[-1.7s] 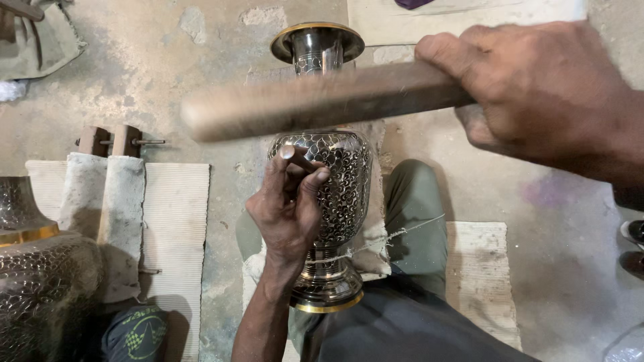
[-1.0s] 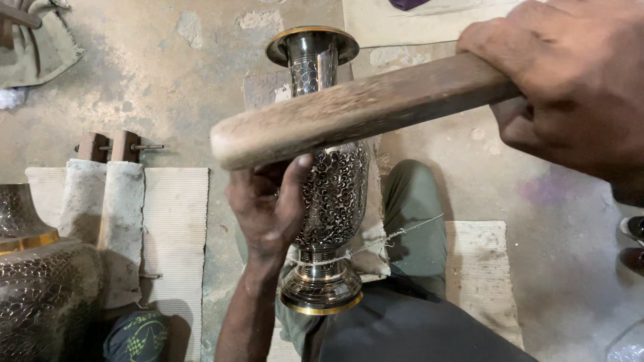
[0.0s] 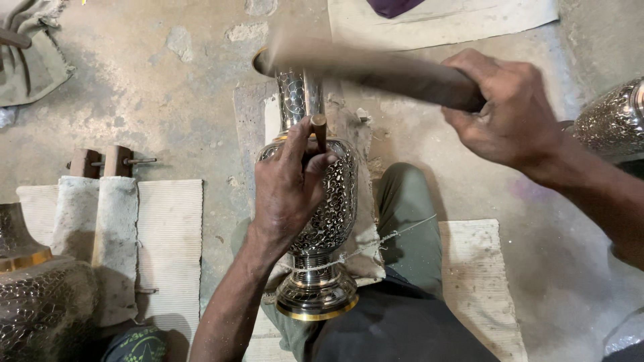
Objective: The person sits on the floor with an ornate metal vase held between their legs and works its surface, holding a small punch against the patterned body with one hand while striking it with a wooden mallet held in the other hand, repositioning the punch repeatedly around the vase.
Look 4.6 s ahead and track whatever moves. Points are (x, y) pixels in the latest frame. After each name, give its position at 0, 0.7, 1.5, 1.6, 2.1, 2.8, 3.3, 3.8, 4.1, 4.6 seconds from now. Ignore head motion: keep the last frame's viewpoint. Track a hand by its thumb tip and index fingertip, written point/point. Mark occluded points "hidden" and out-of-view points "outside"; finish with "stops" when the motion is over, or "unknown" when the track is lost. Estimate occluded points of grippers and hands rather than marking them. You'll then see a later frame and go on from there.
wooden mallet stick: (387, 73) (426, 44) (401, 78) (399, 97) (423, 90) (364, 118) (379, 103) (381, 111) (322, 101) (392, 113)
small metal punch: (320, 135) (325, 132) (330, 133) (331, 135) (303, 131) hidden hidden hidden (292, 160) hidden
left hand: (328, 155)/(308, 110) (324, 151)/(321, 114) (316, 156)/(329, 116) (321, 155)/(325, 123) (310, 130)/(298, 114) (317, 163)/(294, 146) (313, 159)/(290, 142) (315, 162)/(288, 142) (312, 161)/(286, 149) (310, 163)/(292, 145)
right hand: (444, 104)/(441, 86) (439, 104)/(444, 74) (457, 106)/(446, 83) (455, 96)/(450, 78) (465, 123)/(463, 96) (475, 67)/(447, 54) (469, 63)/(456, 42) (481, 91)/(475, 65) (470, 81)/(470, 62) (486, 65)/(468, 44)

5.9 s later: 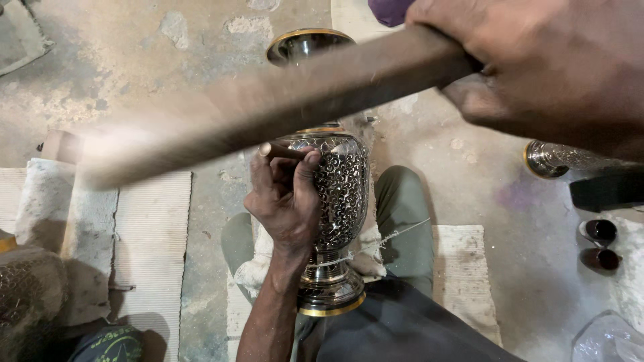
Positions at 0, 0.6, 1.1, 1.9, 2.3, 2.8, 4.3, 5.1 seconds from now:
wooden mallet stick: (307, 101) (346, 107) (343, 95) (356, 101) (374, 84) (386, 86) (348, 86) (354, 90)
small metal punch: (284, 153) (291, 155) (286, 151) (285, 145) (285, 142) (315, 132) (302, 132) (307, 131)
left hand: (312, 154)/(287, 141) (311, 153)/(290, 144) (306, 152)/(282, 138) (304, 152)/(280, 137) (308, 146)/(292, 135) (324, 139)/(312, 117) (305, 144)/(301, 112) (310, 146)/(298, 98)
right hand: (445, 76)/(419, 29) (434, 43)/(431, 22) (434, 31)/(413, 11) (438, 50)/(445, 26) (469, 41)/(459, 21) (505, 76)/(496, 52) (440, 85)/(419, 64) (449, 95)/(424, 62)

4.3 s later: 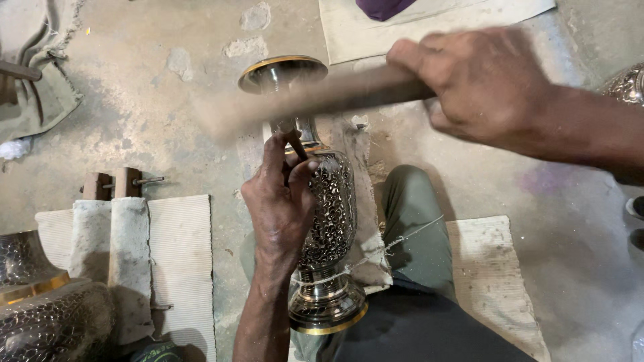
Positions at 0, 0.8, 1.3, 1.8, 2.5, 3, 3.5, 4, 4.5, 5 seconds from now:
wooden mallet stick: (337, 96) (344, 99) (357, 56) (435, 67) (415, 110) (484, 46) (505, 55) (408, 137) (474, 96) (405, 119)
small metal punch: (298, 148) (302, 147) (314, 137) (246, 129) (326, 165) (336, 160) (344, 158) (342, 155) (340, 152) (346, 153)
left hand: (303, 158)/(293, 130) (308, 160)/(288, 117) (323, 157)/(311, 125) (274, 141)/(259, 124) (322, 184)/(327, 156) (322, 185)/(330, 159) (331, 182)/(341, 147) (338, 183)/(353, 156) (335, 170)/(341, 145) (327, 167)/(347, 132)
right hand: (432, 80)/(406, 63) (442, 88)/(410, 59) (437, 104)/(427, 83) (449, 144)/(449, 123) (453, 150)/(467, 110) (451, 149)/(461, 113) (457, 160)/(468, 114) (464, 165)/(458, 129) (459, 157)/(474, 107) (453, 154)/(463, 114)

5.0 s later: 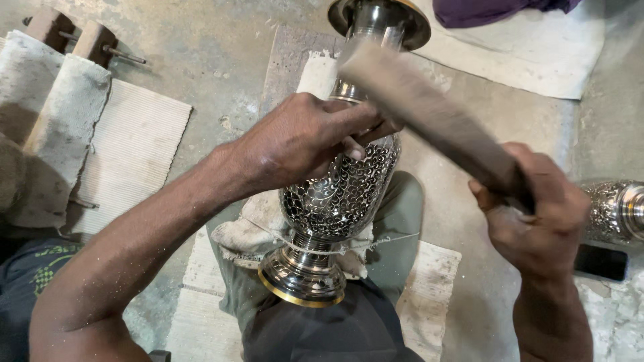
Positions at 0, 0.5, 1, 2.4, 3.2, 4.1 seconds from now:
wooden mallet stick: (443, 129) (484, 133) (441, 139) (450, 137) (462, 134) (474, 125)
small metal punch: (376, 134) (384, 138) (379, 137) (381, 138) (386, 138) (380, 116)
left hand: (348, 138)/(391, 114) (356, 156)/(388, 129) (363, 147)/(389, 122) (373, 151)/(397, 134) (365, 139)/(406, 129) (377, 135)/(388, 114)
right hand: (468, 182)/(499, 150) (467, 190)/(502, 147) (467, 202)/(497, 160) (480, 190)/(501, 158) (485, 190)/(513, 155) (490, 188)/(520, 146)

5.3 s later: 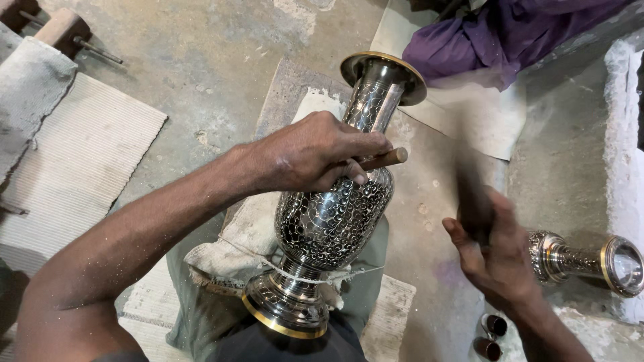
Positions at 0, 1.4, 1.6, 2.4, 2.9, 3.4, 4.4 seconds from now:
wooden mallet stick: (470, 176) (529, 156) (496, 156) (556, 154) (477, 165) (491, 165) (494, 171)
small metal punch: (383, 160) (376, 162) (373, 157) (390, 156) (393, 153) (396, 155) (394, 162)
left hand: (361, 172)/(381, 157) (364, 184)/(381, 160) (363, 180)/(385, 152) (366, 172)/(391, 145) (372, 169)/(395, 146) (374, 173)/(391, 149) (375, 178)/(397, 154)
right hand: (447, 226)/(477, 192) (454, 222)/(491, 186) (465, 214)/(500, 177) (456, 222)/(491, 187) (449, 226)/(478, 196) (454, 221)/(493, 185) (458, 226)/(497, 186)

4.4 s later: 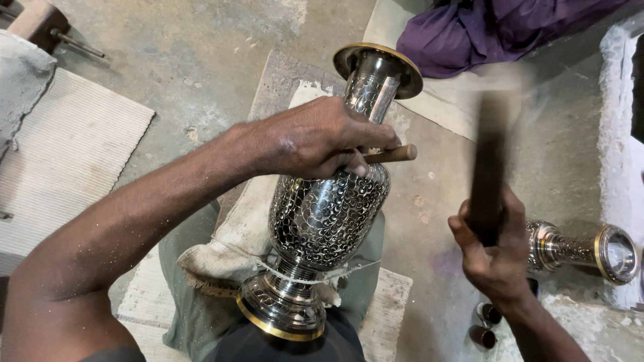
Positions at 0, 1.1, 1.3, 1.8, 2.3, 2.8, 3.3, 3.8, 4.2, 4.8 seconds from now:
wooden mallet stick: (490, 163) (532, 164) (571, 190) (565, 201) (444, 189) (482, 178) (563, 173) (445, 184) (560, 198) (464, 186)
small metal punch: (389, 156) (396, 173) (397, 180) (392, 174) (388, 175) (393, 165) (392, 161) (393, 164) (395, 170) (396, 173)
left hand: (371, 173)/(392, 148) (376, 186)/(414, 168) (371, 177)/(400, 172) (360, 170)/(403, 166) (370, 188)/(406, 165) (372, 177)/(386, 157) (370, 175)/(393, 154) (364, 178)/(393, 156) (370, 182)/(395, 163) (370, 175)/(408, 164)
right hand: (455, 219)/(493, 178) (467, 232)/(493, 218) (476, 237)/(510, 216) (469, 227)/(508, 198) (452, 232)/(479, 205) (454, 230)/(489, 204) (455, 225)/(487, 197) (438, 231)/(465, 203) (447, 229)/(473, 211) (449, 230)/(483, 205)

